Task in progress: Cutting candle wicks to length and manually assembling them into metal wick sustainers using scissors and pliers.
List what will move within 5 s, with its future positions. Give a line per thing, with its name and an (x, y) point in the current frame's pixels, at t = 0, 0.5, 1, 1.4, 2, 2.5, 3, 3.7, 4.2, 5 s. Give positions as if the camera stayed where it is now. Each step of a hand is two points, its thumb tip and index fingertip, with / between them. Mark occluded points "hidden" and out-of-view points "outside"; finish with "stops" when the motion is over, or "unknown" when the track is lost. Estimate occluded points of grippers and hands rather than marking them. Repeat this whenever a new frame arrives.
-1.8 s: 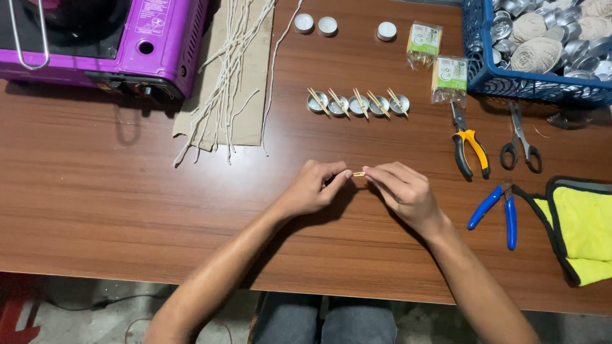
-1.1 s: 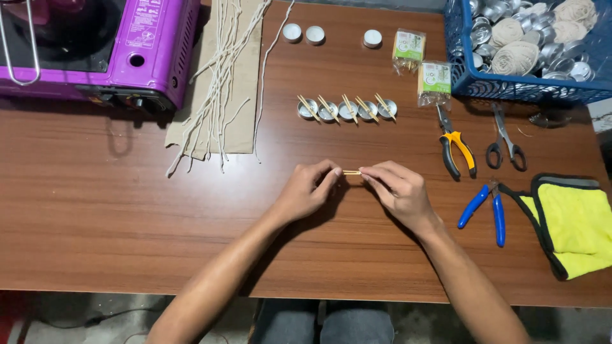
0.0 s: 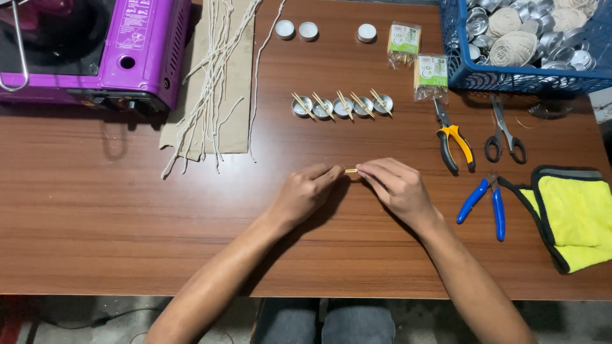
left hand: (335, 179)/(342, 175) (339, 180)/(346, 178) (341, 176)/(345, 170) (337, 174)/(344, 170) (340, 175)/(341, 177) (340, 176)/(337, 182) (339, 175)/(336, 183) (341, 176)/(338, 184) (339, 175)/(337, 184) (347, 182)/(348, 177)

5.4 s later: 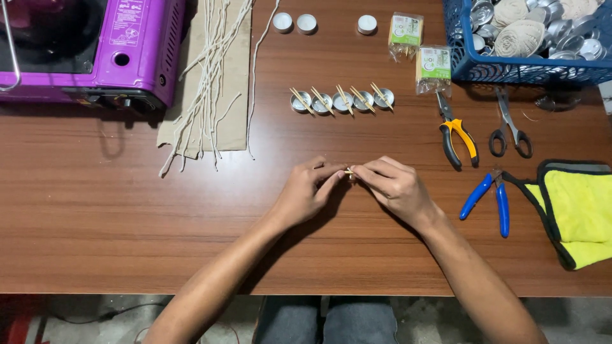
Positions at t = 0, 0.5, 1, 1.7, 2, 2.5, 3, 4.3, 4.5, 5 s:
coil of thin metal wire: (557, 101) (557, 101) (557, 101) (557, 101) (557, 101) (557, 101) (557, 101) (557, 101) (557, 101) (548, 111)
left hand: (341, 176)/(349, 171) (343, 182)/(345, 179) (339, 180)/(336, 179) (335, 177)/(337, 179) (337, 178)/(337, 183) (337, 178)/(336, 182) (336, 178)/(338, 183) (333, 175)/(331, 181) stops
right hand: (358, 174)/(352, 172) (354, 173)/(350, 169) (356, 174)/(351, 172) (353, 172)/(348, 170) (352, 173)/(347, 171) (350, 174)/(344, 168) (351, 174)/(346, 172) (441, 122)/(436, 115) (547, 101)/(566, 88) (534, 111)/(541, 107)

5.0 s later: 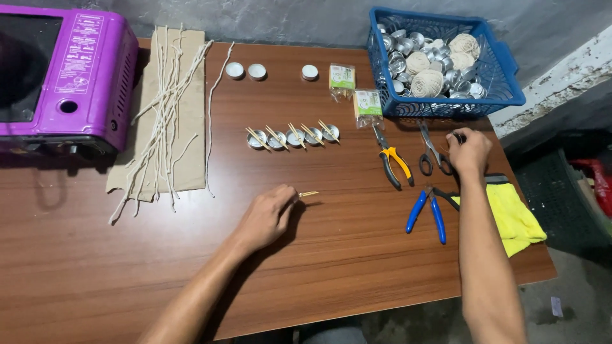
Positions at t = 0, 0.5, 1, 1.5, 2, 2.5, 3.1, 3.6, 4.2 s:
coil of thin metal wire: (459, 138) (368, 164) (359, 171) (363, 168) (365, 171) (364, 169) (364, 167) (367, 160) (364, 164)
right hand: (450, 138)/(454, 135) (359, 179)/(358, 173) (385, 178)/(379, 163) (373, 187)/(369, 178) (372, 185)/(370, 182) (376, 181)/(371, 174) (371, 183)/(363, 176) (370, 182)/(363, 176) (373, 184)/(371, 177)

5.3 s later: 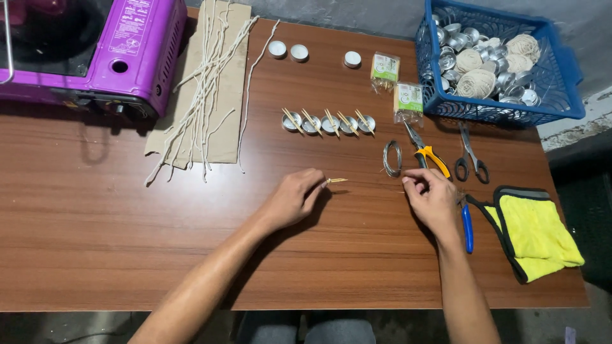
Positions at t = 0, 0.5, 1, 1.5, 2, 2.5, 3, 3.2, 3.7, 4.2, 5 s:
coil of thin metal wire: (392, 159) (391, 161) (390, 156) (394, 158) (400, 154) (402, 154) (398, 160) (399, 160) (383, 157) (381, 157) (377, 156)
right hand: (408, 183)/(408, 175) (408, 173)/(401, 176) (404, 177)/(420, 178) (394, 180)/(407, 172) (414, 177)/(410, 174) (412, 179)/(406, 175) (411, 181)/(407, 176) (412, 181)/(405, 174) (416, 179)/(402, 173) (396, 174)/(391, 167) (401, 186)/(400, 172)

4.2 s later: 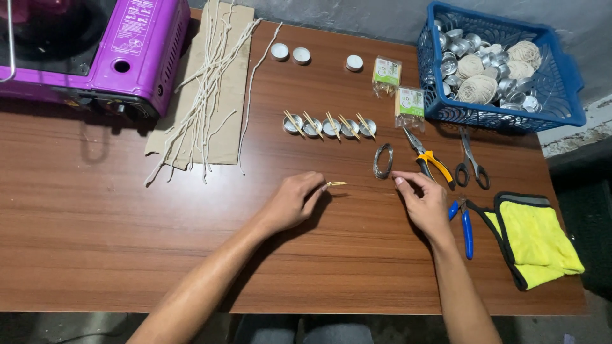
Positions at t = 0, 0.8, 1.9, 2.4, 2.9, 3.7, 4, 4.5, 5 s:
coil of thin metal wire: (382, 161) (378, 160) (394, 177) (397, 169) (368, 165) (373, 177) (377, 177) (386, 190) (402, 191)
right hand: (398, 179)/(392, 172) (402, 190)/(401, 177) (416, 198)/(407, 192) (406, 194)/(400, 183) (407, 189)/(397, 184) (394, 191)/(382, 184) (398, 185)/(398, 171) (415, 180)/(416, 179) (424, 178)/(424, 174)

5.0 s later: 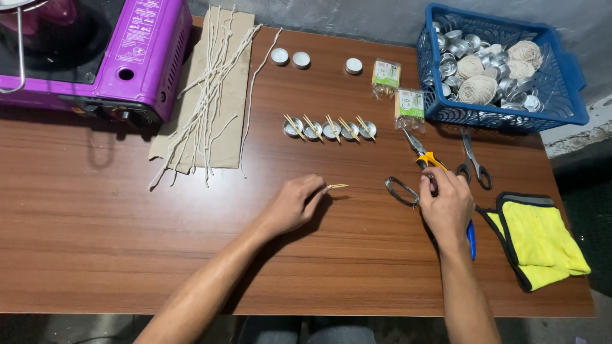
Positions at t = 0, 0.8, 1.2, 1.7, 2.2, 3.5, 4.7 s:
pair of toothpicks with wick: (335, 186) (350, 182) (356, 178) (358, 181) (360, 182) (358, 188) (356, 190)
coil of thin metal wire: (403, 192) (357, 184) (351, 181) (352, 182) (350, 182) (342, 173) (339, 175)
left hand: (322, 191)/(322, 197) (339, 190)/(337, 196) (346, 185)/(345, 190) (347, 187)/(346, 192) (348, 189)/(347, 193) (347, 192)/(350, 195) (349, 196)/(353, 196)
right hand: (425, 179)/(425, 175) (380, 192)/(377, 187) (368, 192)/(367, 186) (372, 190)/(369, 184) (368, 192)/(366, 185) (363, 192)/(359, 182) (362, 192)/(360, 188)

